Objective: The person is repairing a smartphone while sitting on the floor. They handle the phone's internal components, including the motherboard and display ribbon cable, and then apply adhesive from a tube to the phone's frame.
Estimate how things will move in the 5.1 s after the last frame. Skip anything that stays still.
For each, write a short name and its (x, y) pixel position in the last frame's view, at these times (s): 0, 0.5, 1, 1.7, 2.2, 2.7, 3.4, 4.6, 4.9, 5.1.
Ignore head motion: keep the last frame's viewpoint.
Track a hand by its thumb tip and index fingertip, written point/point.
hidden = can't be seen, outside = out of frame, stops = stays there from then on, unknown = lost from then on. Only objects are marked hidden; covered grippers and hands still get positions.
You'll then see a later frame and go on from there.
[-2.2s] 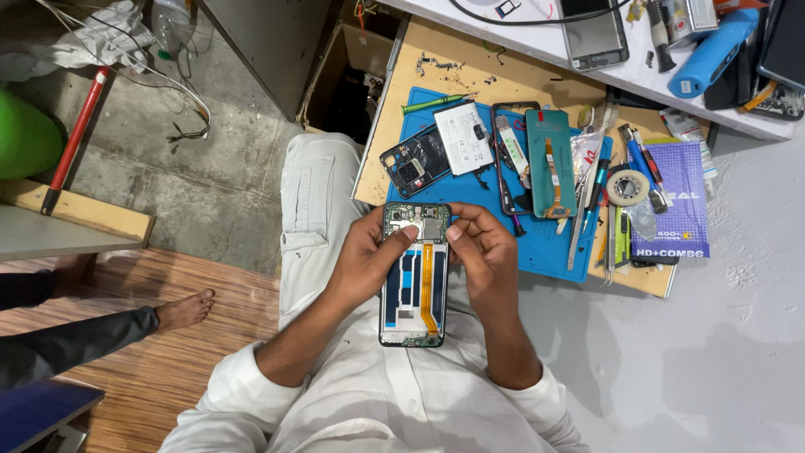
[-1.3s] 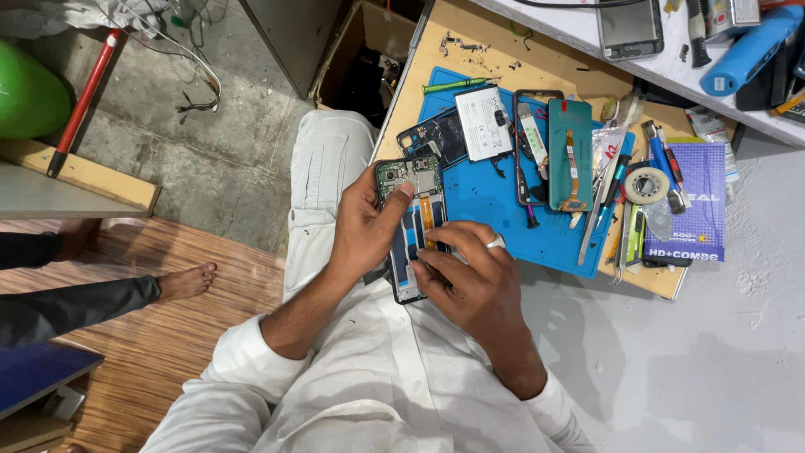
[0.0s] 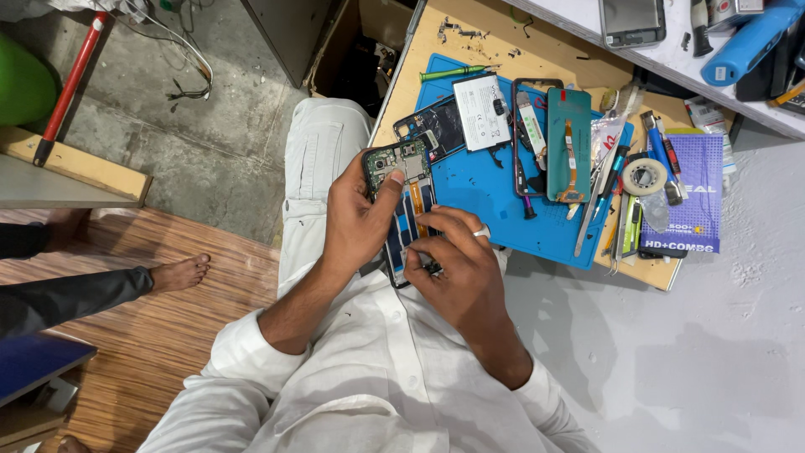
opened smartphone chassis with motherboard and orange ribbon cable: (405, 213) (406, 221) (410, 226) (405, 216) (414, 229) (412, 231) (414, 240) (414, 247) stops
left hand: (398, 172)/(401, 161) (398, 178)/(404, 163) (402, 184)/(409, 172) (398, 183)/(399, 171) (407, 191)/(410, 181) (406, 194)/(410, 183) (409, 202)/(413, 191) (381, 187)/(411, 193) (381, 189)/(412, 191) (384, 192)/(413, 199)
right hand: (410, 255)/(417, 247) (415, 241)/(427, 216) (409, 226)/(427, 197) (403, 239)/(417, 211) (411, 226)/(437, 204) (412, 227)/(432, 212) (415, 228)/(427, 212) (403, 239)/(421, 225) (401, 241)/(413, 227) (403, 241)/(413, 231)

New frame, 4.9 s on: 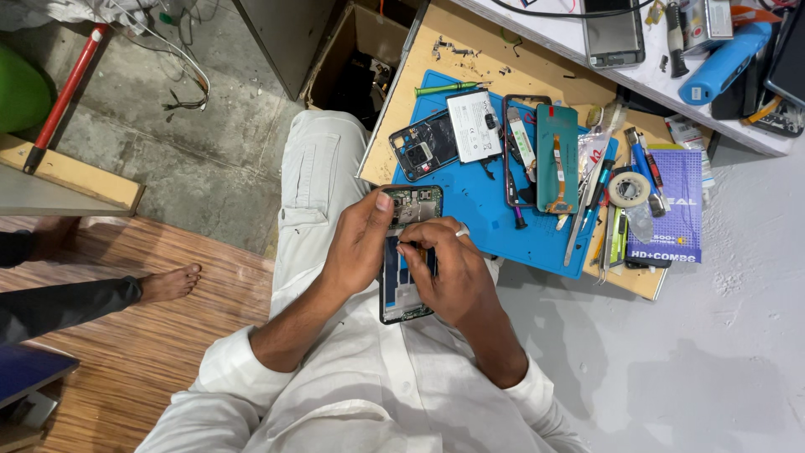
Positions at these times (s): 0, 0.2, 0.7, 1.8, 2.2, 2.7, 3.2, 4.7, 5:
left hand: (384, 196)/(412, 199) (386, 199)/(413, 207) (397, 204)/(420, 210) (407, 208)/(413, 195) (402, 205)/(408, 188) (397, 202)/(397, 183) (399, 203)/(401, 183) (399, 202)/(401, 186) (409, 210)/(409, 193)
right hand: (401, 247)/(413, 234) (403, 248)/(414, 238) (404, 251)/(407, 237) (408, 263)/(413, 258) (409, 269)/(415, 263) (405, 274)/(412, 272) (444, 245)/(444, 221) (452, 229)/(461, 221) (430, 229)/(432, 215)

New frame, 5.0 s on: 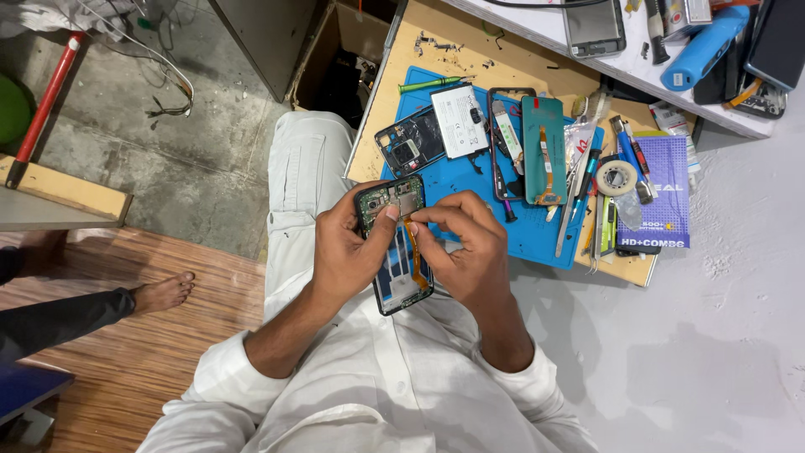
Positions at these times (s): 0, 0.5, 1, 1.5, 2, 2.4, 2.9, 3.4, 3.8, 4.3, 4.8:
opened smartphone chassis with motherboard and orange ribbon cable: (396, 244) (390, 238) (387, 236) (381, 228) (378, 227) (382, 227) (380, 228) (364, 209) (364, 212) (387, 221) (395, 222)
clear plastic film: hidden hidden hidden hidden (392, 265) (394, 267) (390, 267) (430, 266) (493, 221) stops
left hand: (393, 209)/(393, 191) (381, 195)/(385, 179) (378, 190)/(383, 177) (369, 183)/(374, 171) (370, 182)/(372, 171) (377, 178)/(380, 170) (374, 177)/(379, 172) (344, 158)/(351, 153) (342, 163)/(351, 156) (372, 188)/(385, 179) (382, 200)/(391, 192)
right hand: (415, 226)/(416, 212) (424, 241)/(417, 221) (416, 256)/(416, 251) (431, 255)/(443, 222) (393, 278)/(382, 262) (392, 284)/(403, 283) (411, 279)/(398, 279) (451, 308)/(448, 317) (499, 233)/(502, 229) (396, 227)/(403, 220) (385, 225)/(400, 221)

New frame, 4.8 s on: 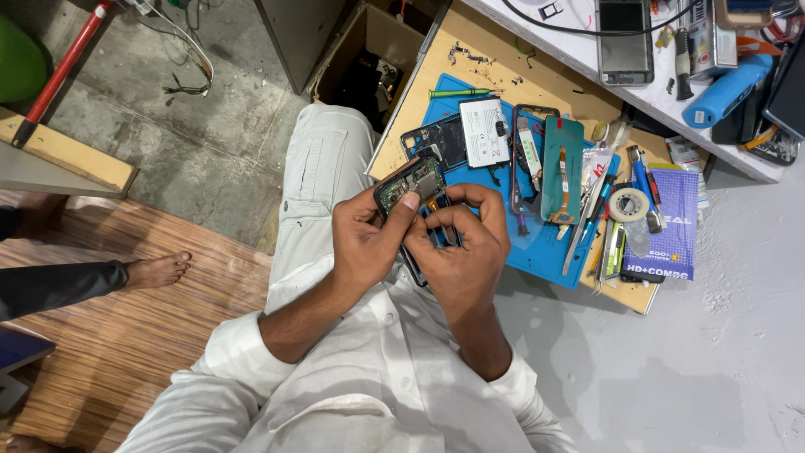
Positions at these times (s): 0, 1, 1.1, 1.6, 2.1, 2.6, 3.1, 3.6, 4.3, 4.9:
opened smartphone chassis with motherboard and orange ribbon cable: (420, 221) (414, 231) (414, 234) (393, 214) (396, 221) (394, 221) (382, 211) (383, 211) (396, 231) (401, 236)
blue adhesive backing strip: hidden (418, 240) (416, 242) (404, 244) (406, 257) (403, 252) (416, 267) (422, 285) hidden hidden
left hand: (410, 199)/(419, 192) (409, 201)/(417, 182) (408, 204)/(417, 183) (377, 174)/(386, 162) (380, 176)/(389, 157) (383, 178)/(392, 165) (365, 164)/(374, 158) (363, 164)/(373, 160) (387, 188)/(395, 181) (393, 196)/(401, 189)
right hand: (412, 223)/(427, 220) (409, 229)/(417, 221) (408, 229)/(420, 225) (413, 263)/(419, 261) (413, 272)/(425, 276) (400, 261)/(399, 231) (410, 283)/(417, 292) (428, 295)/(432, 288) (412, 237)/(422, 215) (421, 218)/(424, 204)

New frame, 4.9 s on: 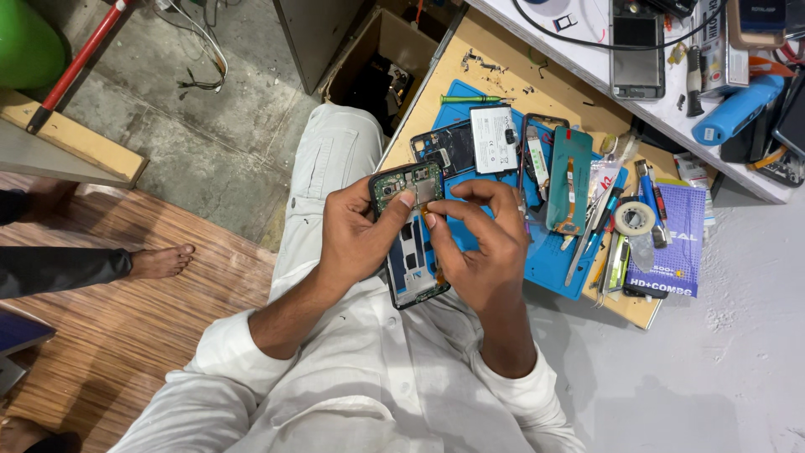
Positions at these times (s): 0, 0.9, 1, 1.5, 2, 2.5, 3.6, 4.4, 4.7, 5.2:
opened smartphone chassis with motherboard and orange ribbon cable: (413, 235) (419, 234) (421, 232) (425, 229) (421, 233) (417, 232) (416, 211) (440, 186) (436, 185) (439, 192)
blue adhesive backing strip: hidden hidden hidden hidden hidden hidden (440, 221) (457, 193) (452, 191) (464, 232)
left hand: (407, 195)/(414, 188) (421, 205)/(424, 184) (424, 205)/(429, 182) (428, 210)/(433, 195) (417, 205)/(428, 196) (411, 195)/(422, 199) (412, 177)/(423, 175) (437, 160)/(438, 172) (433, 160)/(435, 171) (437, 164)/(438, 177)
right hand: (434, 219)/(438, 205) (435, 215)/(444, 206) (436, 214)/(446, 206) (435, 210)/(446, 205) (443, 215)/(454, 211) (442, 225)/(450, 200) (449, 259)/(448, 253) (457, 218)/(464, 213) (453, 219)/(460, 213) (456, 226)/(462, 217)

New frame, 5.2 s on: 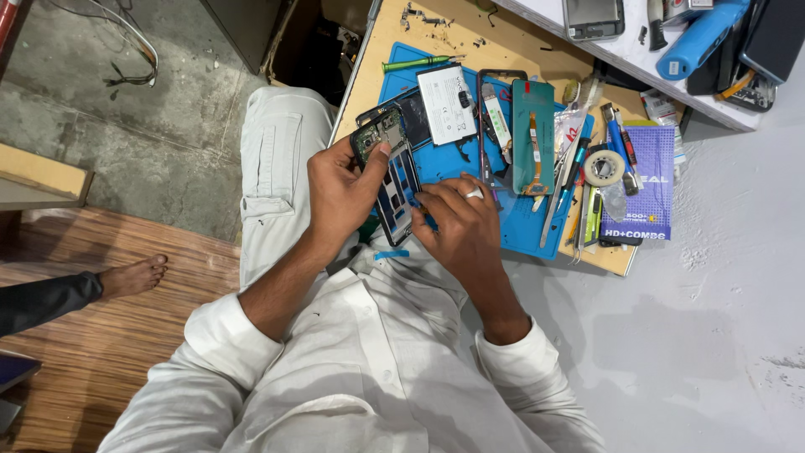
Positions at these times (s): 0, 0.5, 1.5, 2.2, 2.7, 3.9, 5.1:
opened smartphone chassis with motherboard and orange ribbon cable: (391, 176) (391, 177) (374, 190) (376, 199) (376, 203) (389, 216) (382, 207)
blue adhesive backing strip: (425, 214) (430, 212) (509, 210) hidden hidden hidden hidden
left hand: (384, 146)/(387, 161) (382, 150)/(385, 160) (352, 147)/(364, 142) (356, 156)/(366, 157) (357, 158)/(367, 157) (383, 181)/(389, 180) (375, 176)/(382, 170)
right hand: (416, 209)/(421, 199) (408, 205)/(416, 194) (519, 199)/(531, 192) (415, 242)/(411, 223) (412, 243)/(412, 232) (399, 209)/(405, 183) (401, 211)/(398, 183)

